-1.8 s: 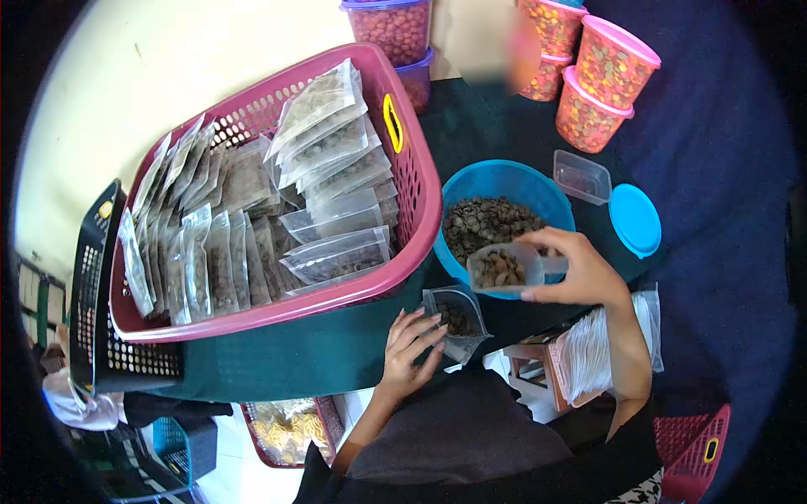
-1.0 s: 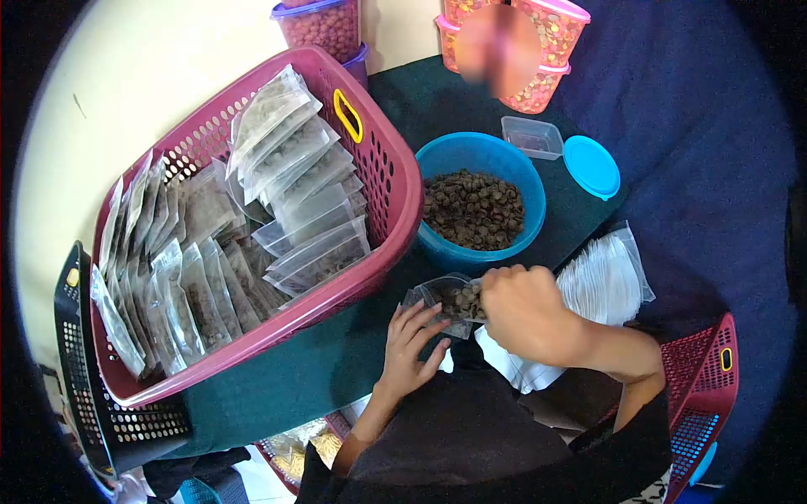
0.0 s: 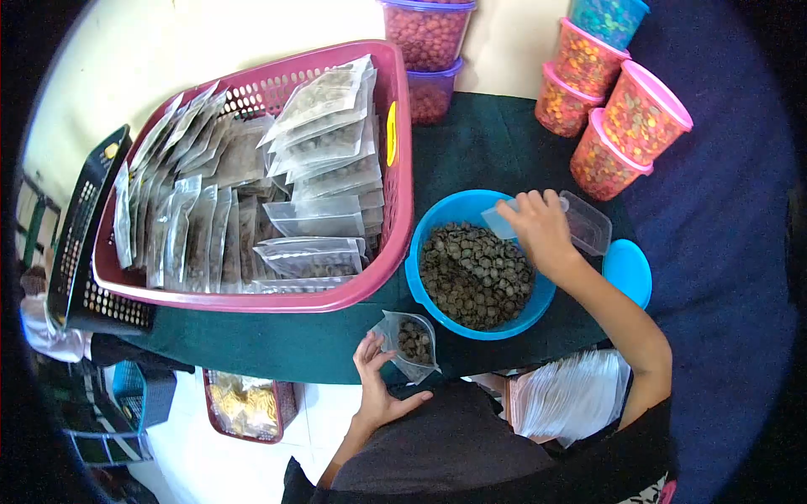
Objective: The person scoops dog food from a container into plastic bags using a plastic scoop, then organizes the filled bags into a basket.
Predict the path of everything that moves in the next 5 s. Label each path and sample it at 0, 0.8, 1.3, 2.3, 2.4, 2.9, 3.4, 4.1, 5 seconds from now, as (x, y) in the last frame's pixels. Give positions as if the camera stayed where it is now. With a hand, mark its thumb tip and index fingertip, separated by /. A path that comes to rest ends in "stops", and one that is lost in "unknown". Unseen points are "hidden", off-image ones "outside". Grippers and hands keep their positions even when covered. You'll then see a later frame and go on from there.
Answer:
clear plastic scoop: (507, 219) (469, 282) (495, 267) (421, 336) (417, 335) (498, 281) stops
clear zip bag of dog food: (407, 344) (410, 346) (412, 341) (396, 341) (394, 340) (406, 343) (418, 340) (394, 351) (386, 388)
left hand: (430, 390)/(394, 353) (453, 372)/(394, 351) (436, 377)/(405, 346) (388, 382)/(400, 353) (386, 381)/(398, 353) (388, 380)/(402, 352) (399, 374)/(411, 347) (370, 382)/(385, 349) (385, 426)/(386, 392)
right hand: (522, 224)/(507, 206) (489, 303)/(461, 271) (521, 292)/(495, 243) (432, 354)/(436, 332) (434, 355)/(439, 341) (496, 306)/(521, 264) (410, 362)/(440, 332) (395, 357)/(405, 336) (387, 446)/(408, 392)

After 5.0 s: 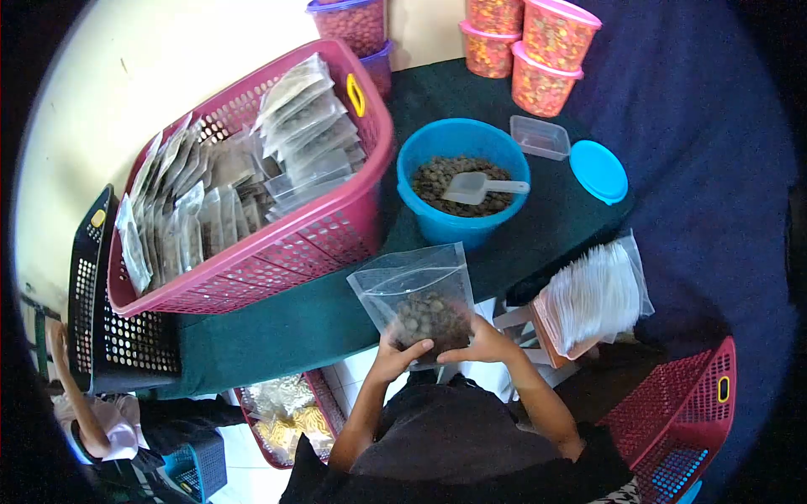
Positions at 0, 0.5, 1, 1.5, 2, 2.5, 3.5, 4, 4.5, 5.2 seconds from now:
clear zip bag of dog food: (419, 305) (477, 308) (541, 231) (518, 201) (518, 206) (527, 180) (485, 205) (495, 247) (498, 271) (411, 323)
left hand: (431, 344)/(420, 313) (489, 348)/(476, 325) (472, 306)/(469, 265) (423, 252)/(429, 233) (422, 238)/(429, 223) (469, 243)/(481, 229) (484, 207)/(468, 184) (467, 222)/(467, 214) (487, 275)/(484, 269) (406, 331)/(404, 318)
right hand: (440, 363)/(440, 303) (519, 378)/(506, 334) (577, 273)/(575, 251) (553, 222)/(554, 209) (556, 225)/(561, 214) (570, 207)/(565, 191) (562, 230)/(512, 222) (534, 273)/(510, 262) (512, 257)/(505, 255) (416, 323)/(411, 306)

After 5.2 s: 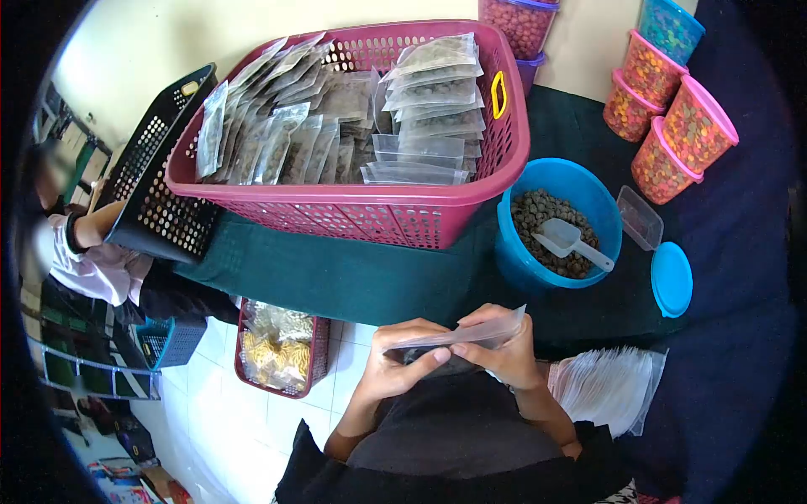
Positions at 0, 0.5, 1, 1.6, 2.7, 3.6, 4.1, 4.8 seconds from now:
clear zip bag of dog food: (451, 345) (398, 347) (387, 332) (421, 332) (479, 359) (462, 371) (436, 363) (420, 356)
left hand: (444, 350)/(449, 337) (384, 368)/(394, 351) (346, 315)/(347, 311) (365, 323)/(364, 317) (439, 367)/(436, 367) (443, 377)/(435, 376) (423, 366)/(415, 362) (416, 388)/(418, 353)
right hand: (457, 348)/(461, 329) (397, 350)/(411, 324) (415, 326)/(408, 319) (474, 326)/(472, 319) (514, 330)/(505, 329) (477, 354)/(473, 349) (446, 354)/(444, 348) (425, 352)/(433, 342)

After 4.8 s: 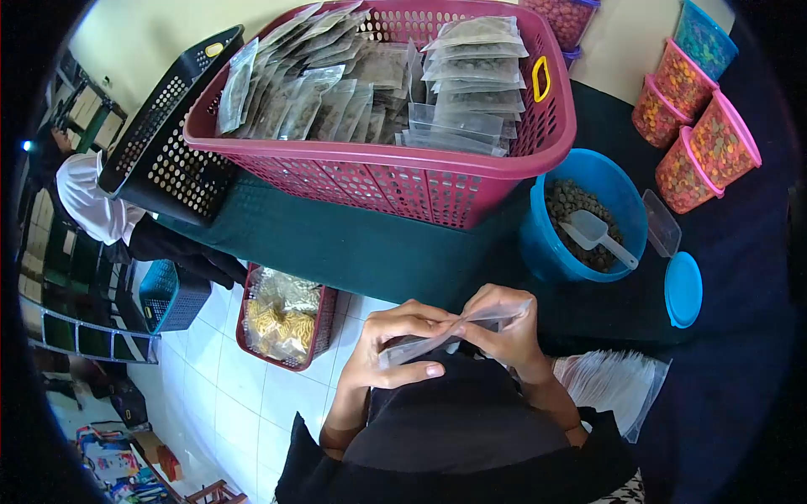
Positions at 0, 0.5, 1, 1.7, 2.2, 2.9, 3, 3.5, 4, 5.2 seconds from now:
clear zip bag of dog food: (448, 335) (441, 336) (443, 334) (487, 300) (492, 284) (487, 301) (499, 254) (662, 218) (678, 271) (452, 95)
bunch of filled zip bags: (451, 141) (451, 141) (451, 141) (451, 141) (451, 141) (451, 141) (451, 141) (451, 141) (447, 154) (393, 154)
left hand: (440, 369)/(447, 332) (434, 335)/(431, 324) (413, 335)/(412, 325) (458, 360)/(456, 317) (477, 364)/(471, 329) (455, 352)/(446, 328) (450, 344)/(444, 305) (372, 108)/(389, 102) (409, 158)/(412, 153) (420, 116)/(444, 102)
right hand: (454, 331)/(463, 321) (447, 331)/(446, 323) (472, 328)/(475, 321) (554, 265)/(545, 263) (502, 354)/(497, 316) (509, 349)/(498, 293) (511, 326)/(500, 274) (639, 262)/(684, 229) (638, 312)/(696, 291) (468, 126)/(469, 105)

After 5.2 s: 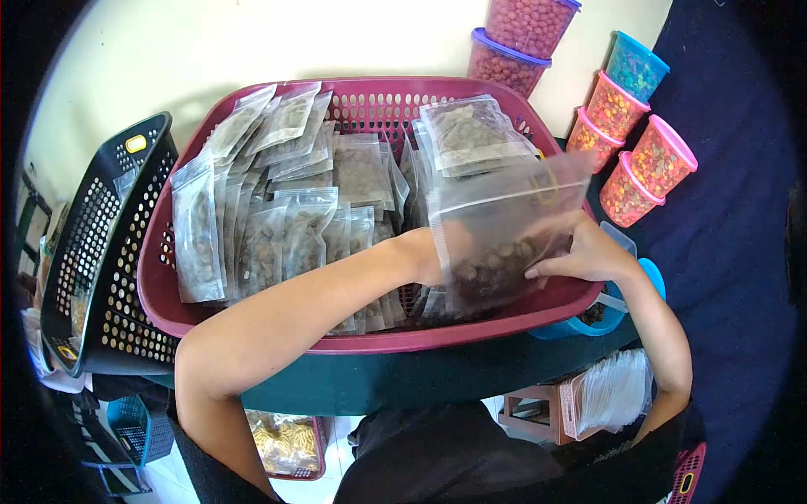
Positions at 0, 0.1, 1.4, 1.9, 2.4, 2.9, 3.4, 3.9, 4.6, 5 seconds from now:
clear zip bag of dog food: (504, 237) (505, 235) (462, 295) (466, 300) (466, 299) (471, 296) (477, 300) (482, 300) stops
bunch of filled zip bags: (436, 300) (434, 298) (470, 270) (464, 275) (469, 272) (467, 276) (464, 279) (468, 277) (464, 275) (471, 273)
left hand: (472, 262)/(492, 242) (458, 267)/(479, 247) (454, 263)/(454, 260) (453, 262)/(455, 260) (456, 262)/(454, 258) (454, 272)/(454, 260) (446, 271)/(446, 266) (454, 260)/(460, 243) (453, 253)/(467, 247) (456, 269)/(456, 268)
right hand: (534, 274)/(521, 245) (533, 275)/(520, 246) (524, 286)/(519, 276) (508, 293)/(498, 294) (511, 288)/(499, 285) (504, 283)/(498, 265) (508, 284)/(505, 276) (521, 294)/(520, 291) (508, 273)/(512, 266) (512, 277)/(517, 272)

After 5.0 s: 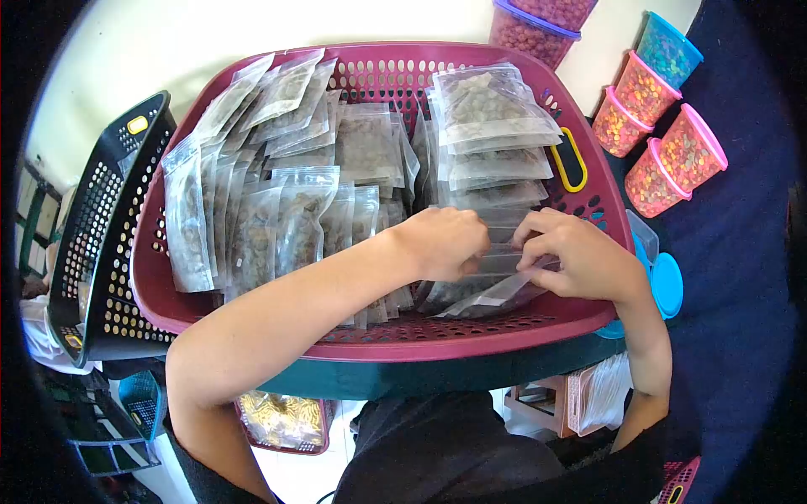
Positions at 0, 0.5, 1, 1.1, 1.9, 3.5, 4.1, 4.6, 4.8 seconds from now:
clear zip bag of dog food: (494, 295) (494, 281) (474, 298) (477, 295) (468, 295) (487, 307) (471, 299) stops
bunch of filled zip bags: (485, 262) (491, 237) (466, 269) stops
left hand: (468, 261)/(468, 259) (471, 241)/(473, 238) (456, 255)/(452, 241) (416, 313)/(413, 289) unknown
right hand: (531, 278)/(536, 272) (531, 265)/(536, 259) (515, 285)/(505, 283) (509, 281)/(503, 281) (435, 281)/(441, 298) (492, 311)/(461, 317) (526, 314)/(500, 304) (520, 303)/(509, 299) (536, 290)/(524, 287)

